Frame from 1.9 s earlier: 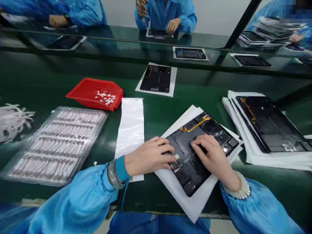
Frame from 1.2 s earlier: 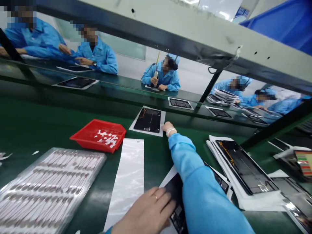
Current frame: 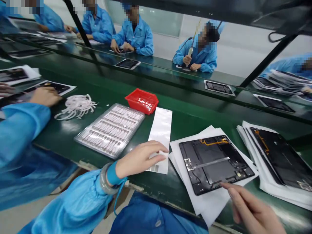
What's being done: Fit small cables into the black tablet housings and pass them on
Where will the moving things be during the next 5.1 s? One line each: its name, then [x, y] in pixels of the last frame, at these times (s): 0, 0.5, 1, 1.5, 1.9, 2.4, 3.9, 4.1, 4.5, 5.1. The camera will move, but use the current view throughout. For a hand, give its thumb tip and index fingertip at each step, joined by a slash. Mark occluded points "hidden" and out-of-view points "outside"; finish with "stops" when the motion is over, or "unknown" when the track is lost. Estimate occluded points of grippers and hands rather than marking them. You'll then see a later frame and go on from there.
long white sticker backing sheet: [160, 138] [166, 142] [163, 138] [160, 135] [160, 136] [159, 144] [162, 145] stops
small grey tape piece: hidden hidden hidden [162, 162] [162, 163] [195, 155] [189, 165] stops
left hand: [165, 157]/[169, 153] [156, 169]/[154, 167] [159, 165]/[155, 162] [160, 163]/[156, 165] [161, 162]/[158, 165] [169, 173]/[168, 158] [183, 164]/[185, 165] [182, 163]/[188, 164] [180, 166]/[188, 165] [187, 167]/[188, 166]
right hand: [225, 194]/[218, 186] [163, 172]/[160, 172] [167, 160]/[163, 160] [167, 161]/[165, 164] [167, 162]/[165, 164] [196, 153]/[197, 159] [192, 160]/[192, 168] [192, 161]/[192, 168] [192, 160]/[193, 167] [203, 153]/[201, 155]

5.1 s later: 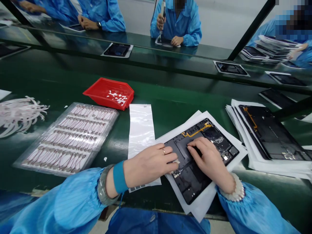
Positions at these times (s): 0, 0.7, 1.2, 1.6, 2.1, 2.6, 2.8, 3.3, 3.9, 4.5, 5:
small grey adhesive part: hidden hidden hidden hidden hidden hidden [63, 123] [52, 171] [78, 147] [140, 140] [190, 179]
left hand: [172, 168]/[173, 167] [173, 172]/[175, 165] [172, 169]/[176, 161] [172, 170]/[176, 163] [101, 162]/[106, 163] [87, 132]/[88, 136] [64, 129]/[75, 127] [31, 178]/[57, 170] [68, 152]/[81, 150] [100, 99]/[107, 89] [191, 181]/[183, 185]

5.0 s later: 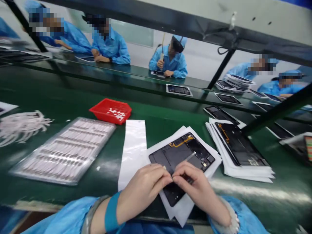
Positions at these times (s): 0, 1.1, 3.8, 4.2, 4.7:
black tablet housing on white sheet: [182, 162] [174, 167] [154, 103] stops
black tablet housing on white sheet: [222, 116] [222, 116] [206, 94] [200, 145] [180, 167]
left hand: [172, 175]/[167, 183] [177, 201]/[175, 193] unknown
right hand: [173, 178]/[174, 183] [205, 164]/[207, 165] [212, 94]/[207, 97] [235, 135]/[219, 136] [191, 165]/[191, 168]

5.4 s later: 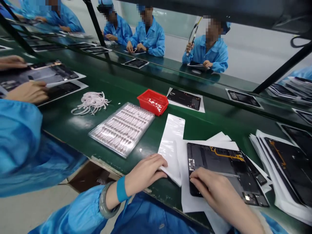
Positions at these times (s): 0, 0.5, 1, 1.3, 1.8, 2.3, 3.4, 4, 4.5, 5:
long white sticker backing sheet: [172, 146] [169, 141] [166, 140] [160, 150] stops
small grey tape piece: hidden hidden [169, 165] [209, 157] [201, 173] [199, 174] [199, 174] [201, 173] stops
left hand: [167, 174]/[166, 169] [165, 166]/[164, 165] [166, 166]/[162, 171] [182, 157]/[188, 158] [197, 182]/[198, 181] [195, 178]/[197, 177] [194, 177]/[198, 175] [198, 179]/[197, 178] [199, 179]/[199, 175] [198, 179]/[201, 174]
right hand: [194, 179]/[192, 184] [173, 162]/[173, 166] [172, 164]/[173, 171] [212, 156]/[215, 164] [205, 171]/[205, 178] [204, 171]/[204, 178] [204, 172]/[204, 180] [213, 170]/[212, 179] [216, 167]/[217, 176] [217, 167]/[217, 176]

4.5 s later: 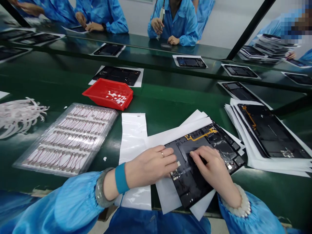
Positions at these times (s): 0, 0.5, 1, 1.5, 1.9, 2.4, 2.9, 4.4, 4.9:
black tablet housing on white sheet: [240, 92] [240, 92] [240, 92] [240, 92] [240, 92] [222, 75] hidden [196, 157] [196, 157]
long white sticker backing sheet: [134, 151] [134, 151] [134, 151] [134, 151] [134, 151] [134, 151] [134, 151] [141, 141] [138, 141]
left hand: [174, 173]/[174, 168] [173, 173]/[176, 167] [173, 173]/[171, 159] [172, 172]/[176, 166] [174, 170]/[174, 166] [167, 141]/[171, 132] [186, 128]/[193, 110] [137, 178]/[137, 175] [140, 178]/[138, 179]
right hand: [191, 153]/[194, 161] [192, 153]/[194, 161] [192, 153]/[194, 161] [192, 154]/[194, 163] [213, 110]/[216, 115] [212, 86]/[216, 85] [246, 78]/[241, 83] [145, 177]/[142, 176] [140, 177]/[143, 181]

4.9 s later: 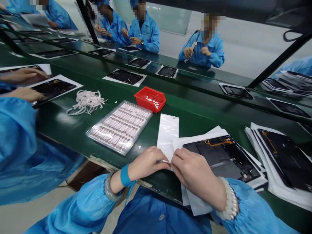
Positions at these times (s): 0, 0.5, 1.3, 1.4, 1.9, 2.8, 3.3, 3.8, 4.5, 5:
black tablet housing on white sheet: [288, 158] [288, 158] [288, 158] [288, 158] [288, 158] [288, 158] [288, 158] [288, 158] [278, 156] [282, 154]
long white sticker backing sheet: [168, 138] [163, 151] stops
small grey tape piece: [171, 166] [202, 164] [195, 161] [195, 161] [195, 161] [199, 159] stops
left hand: [171, 166]/[168, 167] [175, 184]/[183, 174] [188, 161]/[190, 164] [188, 160]/[190, 163] [188, 161]/[194, 161] [191, 165]/[194, 162] [192, 167]/[193, 158] [191, 167]/[200, 153] [185, 159]/[195, 153] [185, 158]/[194, 152]
right hand: [174, 163]/[175, 168] [204, 162]/[206, 169] [198, 158]/[199, 166] [198, 158]/[199, 166] [198, 159]/[199, 166] [210, 155]/[210, 160] [211, 155]/[210, 160] [234, 155]/[230, 158] [305, 159]/outside outside

